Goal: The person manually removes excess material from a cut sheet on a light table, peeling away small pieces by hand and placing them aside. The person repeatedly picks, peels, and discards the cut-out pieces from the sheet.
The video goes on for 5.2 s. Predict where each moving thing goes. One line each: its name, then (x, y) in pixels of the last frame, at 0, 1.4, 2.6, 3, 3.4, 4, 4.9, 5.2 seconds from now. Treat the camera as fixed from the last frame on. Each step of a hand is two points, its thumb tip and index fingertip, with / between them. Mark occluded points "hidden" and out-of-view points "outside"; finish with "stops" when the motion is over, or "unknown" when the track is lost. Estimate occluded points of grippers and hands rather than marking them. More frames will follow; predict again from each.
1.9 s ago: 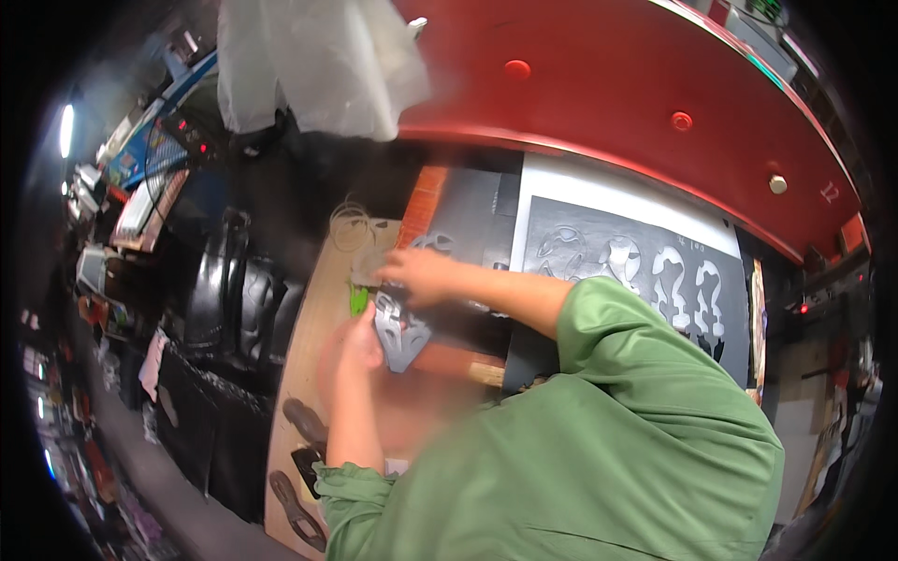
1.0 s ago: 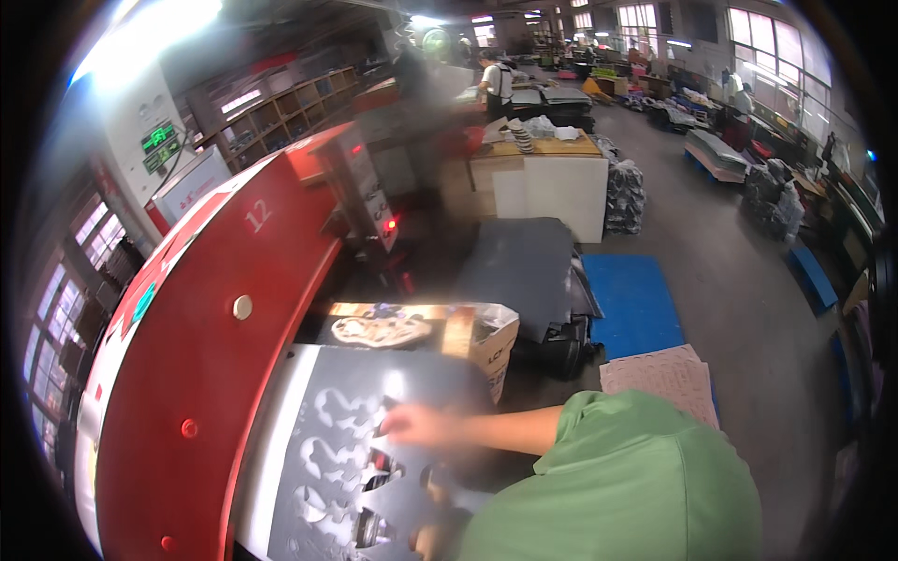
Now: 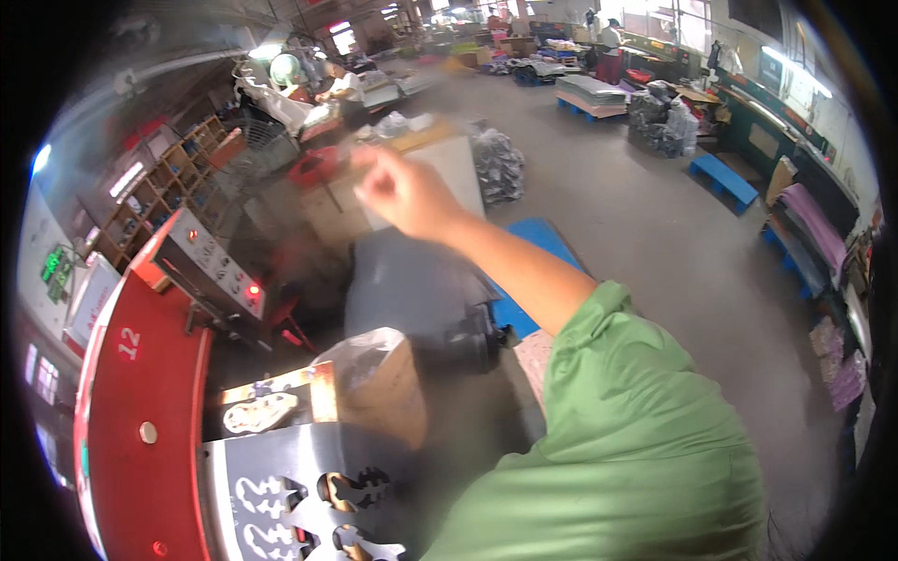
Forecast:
large gray sheet with cut-out holes: (309, 512) (309, 512) (309, 512) (327, 533) (319, 528) (323, 524) (321, 519) (313, 520)
left hand: (347, 520)/(355, 512) outside outside outside outside outside outside outside
right hand: (363, 199)/(362, 165) (534, 451)/(531, 447) (433, 404)/(432, 401) outside outside outside outside outside

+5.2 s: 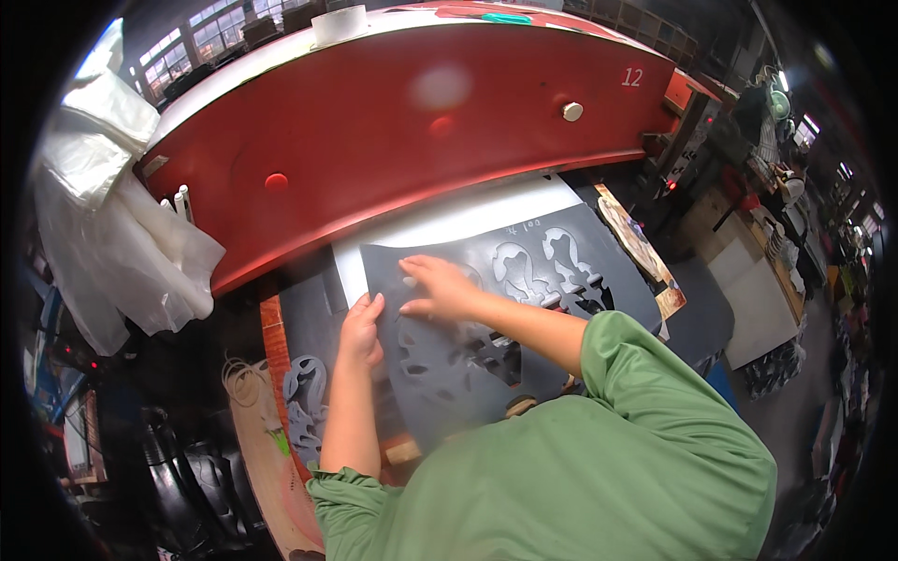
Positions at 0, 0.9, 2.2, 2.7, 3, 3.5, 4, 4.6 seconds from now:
large gray sheet with cut-out holes: (505, 302) (500, 311) (533, 307) (528, 293) (520, 289) (536, 299) (508, 318) (511, 323)
left hand: (380, 296)/(391, 287) (382, 276)/(390, 279) (379, 272)/(363, 291) (370, 304)/(362, 305) (364, 315)/(359, 310) (374, 314)/(376, 317) (361, 312)/(354, 312) (410, 321)/(385, 308)
right hand: (407, 309)/(405, 263) (405, 303)/(416, 284) (406, 341)/(411, 331) (405, 308)/(404, 303) (402, 337)/(399, 324) (389, 339)/(401, 331) (448, 236)/(442, 246) (437, 319)/(414, 288)

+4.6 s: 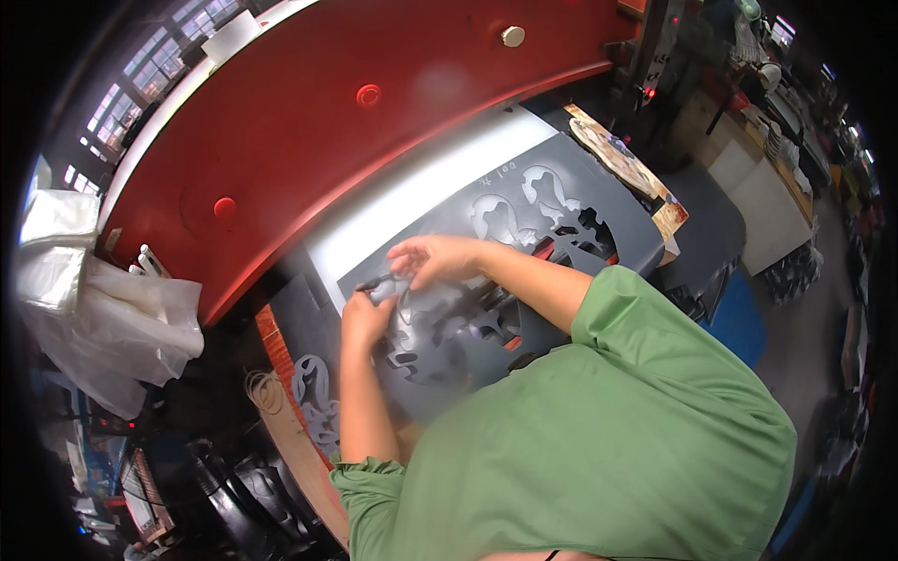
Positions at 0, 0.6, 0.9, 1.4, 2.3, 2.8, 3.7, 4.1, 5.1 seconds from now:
gray openwork cut piece: (407, 323) (394, 297) (399, 300) (403, 299) (411, 319) (417, 316) (424, 332) (419, 336) (410, 342)
left hand: (394, 297)/(367, 289) (366, 288)/(356, 280) (401, 282)/(381, 277) (399, 287)/(393, 294) (400, 284)/(401, 295) (397, 291)/(394, 297) (413, 304)/(409, 314) (394, 308)/(389, 316) (396, 325)/(378, 295)
right hand: (414, 291)/(388, 263) (392, 265)/(391, 257) (391, 260)/(386, 251) (388, 282)/(402, 272) (378, 260)/(381, 251) (368, 259)/(373, 249) (389, 276)/(380, 250) (387, 275)/(379, 249) (392, 321)/(402, 322)

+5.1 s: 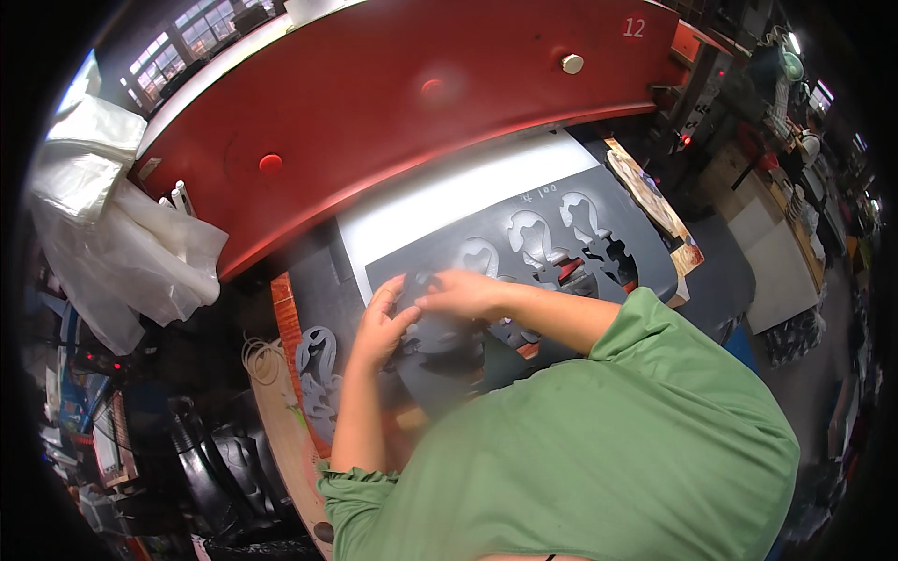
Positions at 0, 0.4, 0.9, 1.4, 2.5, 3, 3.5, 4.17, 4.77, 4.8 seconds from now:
gray openwork cut piece: (428, 330) (436, 329) (436, 315) (422, 314) (436, 304) (425, 303) (433, 312) (445, 339) (450, 322) (450, 321)
left hand: (416, 311)/(404, 280) (433, 312)/(408, 283) (405, 291)/(405, 299) (384, 281)/(387, 284) (423, 294)/(408, 296) (403, 279)/(396, 286) (400, 272)/(393, 282) (434, 295)/(414, 296) (436, 289)/(422, 298) (435, 288)/(422, 296)
right hand: (417, 304)/(424, 308) (414, 296)/(426, 292) (424, 247)/(427, 253) (423, 287)/(428, 284) (476, 350)/(476, 312) (486, 402)/(482, 363) (472, 375)/(479, 345) (508, 385)/(508, 375) (481, 352)/(492, 331) (481, 349)/(491, 330)

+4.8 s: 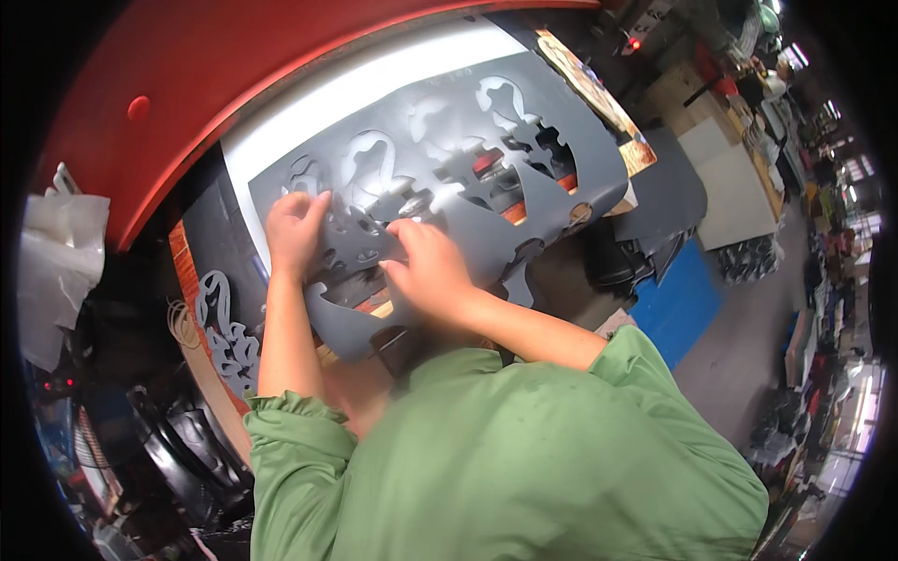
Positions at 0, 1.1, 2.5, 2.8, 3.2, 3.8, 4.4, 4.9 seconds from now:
gray openwork cut piece: (344, 236) (317, 191) (305, 154) (327, 149) (438, 128) (350, 142) (360, 192) (357, 205)
left hand: (325, 200)/(313, 211) (342, 203)/(329, 209) (302, 163)/(313, 174) (204, 170)/(223, 173) (214, 180)/(233, 182) (288, 139)/(301, 140) (309, 193)/(315, 195) (335, 195)/(330, 194)
right hand: (382, 264)/(392, 240) (343, 168)/(353, 189) (318, 177)/(329, 162) (344, 187)/(350, 178) (452, 104)/(459, 97) (390, 150)/(382, 147) (379, 196)/(403, 169) (378, 214)/(367, 177)

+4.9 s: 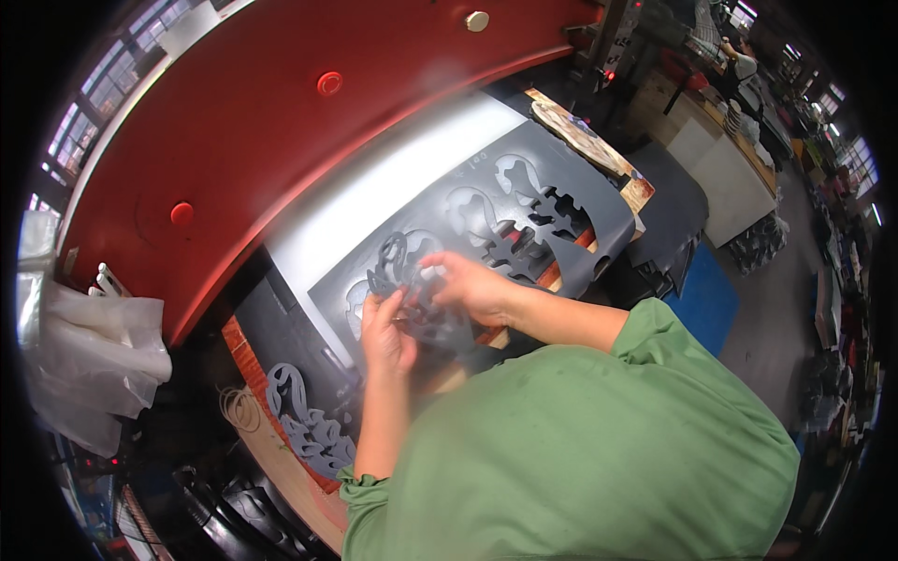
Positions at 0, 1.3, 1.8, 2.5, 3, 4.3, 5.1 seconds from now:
gray openwork cut piece: (417, 295) (435, 317) (449, 310) (404, 310) (385, 340) (401, 369) (435, 341)
left hand: (397, 289)/(391, 287) (429, 296)/(405, 270) (425, 309)/(412, 291) (413, 355)/(394, 335) (347, 336)/(341, 322) (370, 338)/(369, 351) (389, 296)/(396, 295)
right hand: (438, 301)/(419, 268) (427, 286)/(440, 285) (471, 203)/(466, 219) (390, 249)/(379, 256) (368, 306)/(360, 295) (400, 367)/(385, 362) (422, 312)/(427, 296)

